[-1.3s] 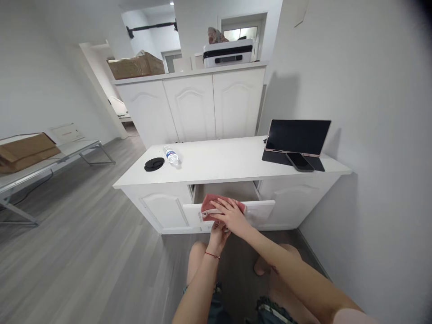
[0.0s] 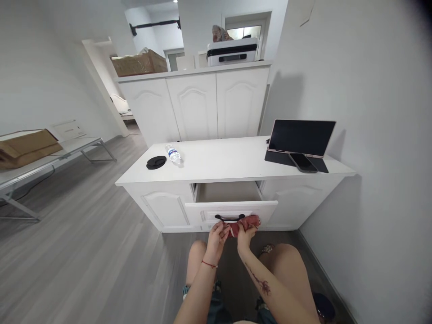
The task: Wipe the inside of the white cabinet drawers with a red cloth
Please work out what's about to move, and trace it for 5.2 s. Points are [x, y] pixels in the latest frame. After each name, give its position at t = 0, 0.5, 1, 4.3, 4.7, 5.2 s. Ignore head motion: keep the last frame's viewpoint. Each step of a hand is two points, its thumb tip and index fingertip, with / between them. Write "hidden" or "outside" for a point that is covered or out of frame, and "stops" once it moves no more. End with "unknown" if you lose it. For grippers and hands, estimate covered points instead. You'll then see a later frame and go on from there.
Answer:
red patterned cloth: [246, 224] [203, 223] [216, 207] [283, 253] stops
left hand: [223, 223]/[220, 224] [197, 246]/[193, 248] [215, 236]/[212, 235] [198, 270]/[201, 260] [204, 273]/[206, 263] [205, 275]/[207, 267]
right hand: [239, 222]/[248, 223] [207, 219]/[208, 220] [219, 210]/[218, 205] [284, 252]/[278, 242] [286, 246]/[276, 240] [296, 260]/[286, 252]

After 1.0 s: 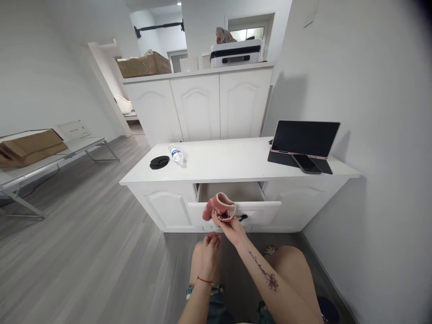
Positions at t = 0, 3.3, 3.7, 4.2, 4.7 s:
red patterned cloth: [219, 207] [287, 254] [286, 255] [287, 253] [278, 239]
left hand: [218, 236]/[215, 235] [200, 270]/[204, 260] [206, 273]/[209, 263] [208, 275]/[209, 267] [216, 244]/[215, 241]
right hand: [222, 210]/[221, 205] [287, 253]/[282, 243] [290, 248]/[280, 241] [300, 261]/[290, 253] [277, 239]/[276, 237]

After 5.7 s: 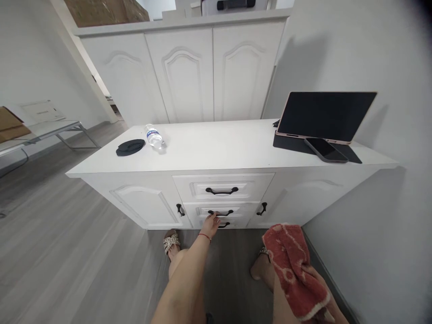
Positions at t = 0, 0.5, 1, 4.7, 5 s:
red patterned cloth: [296, 270] [277, 267] [242, 244] hidden [223, 219]
white drawer with black handle: [221, 212] [223, 216] [222, 228] [222, 237] [222, 233]
left hand: [216, 212]/[215, 212] [219, 225]/[217, 226] [219, 247]/[221, 247] [225, 261]/[224, 259] [221, 256]/[222, 252]
right hand: [296, 265]/[294, 258] [280, 267]/[282, 264] [246, 243]/[238, 228] unknown

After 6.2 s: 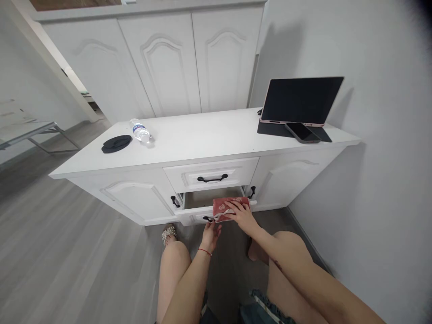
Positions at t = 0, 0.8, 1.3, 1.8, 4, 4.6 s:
red patterned cloth: [228, 208] [224, 217] [221, 223] [189, 223] hidden [224, 291]
left hand: [215, 221]/[214, 221] [217, 226]/[214, 222] [190, 225]/[190, 221] [180, 229]/[180, 224] [212, 202]/[212, 202] [205, 290]/[206, 273]

